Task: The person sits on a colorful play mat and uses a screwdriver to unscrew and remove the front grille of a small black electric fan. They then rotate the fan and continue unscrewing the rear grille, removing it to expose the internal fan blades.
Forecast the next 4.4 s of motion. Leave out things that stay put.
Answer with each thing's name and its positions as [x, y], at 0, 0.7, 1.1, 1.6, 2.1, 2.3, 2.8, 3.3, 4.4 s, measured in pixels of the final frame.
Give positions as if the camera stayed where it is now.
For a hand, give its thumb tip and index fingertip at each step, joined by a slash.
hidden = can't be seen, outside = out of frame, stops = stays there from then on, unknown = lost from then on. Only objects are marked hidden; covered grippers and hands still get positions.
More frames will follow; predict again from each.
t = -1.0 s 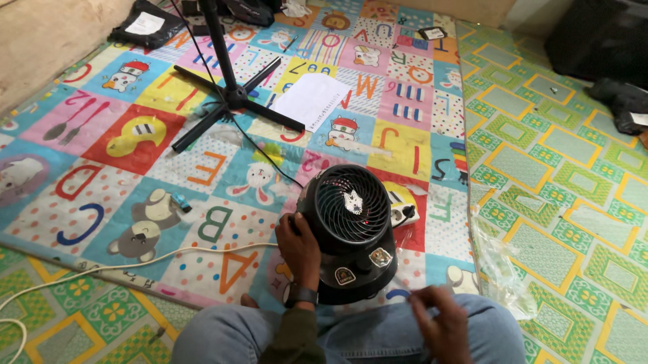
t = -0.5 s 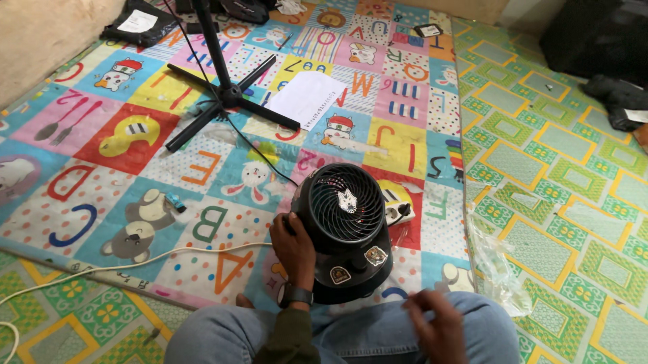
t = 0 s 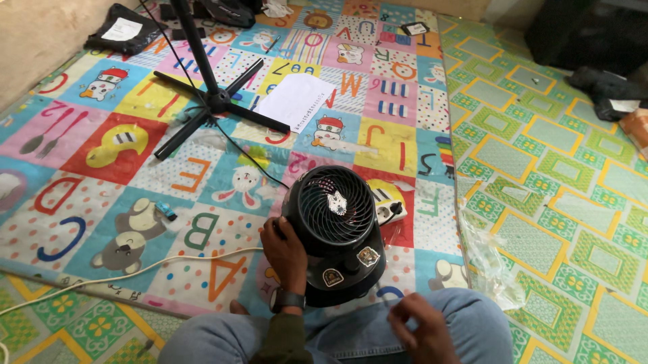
thin screwdriver: hidden [406, 281] [407, 283] [399, 299] [392, 314] [396, 316] [381, 319] [397, 324] hidden
right hand: [399, 310]/[402, 306] [413, 295]/[413, 293] [410, 300]/[408, 299] [403, 308]/[406, 306] [400, 314]/[401, 313] [401, 314]/[402, 313] [390, 322]/[395, 321] [396, 326]/[397, 325] [369, 304]/[369, 295]

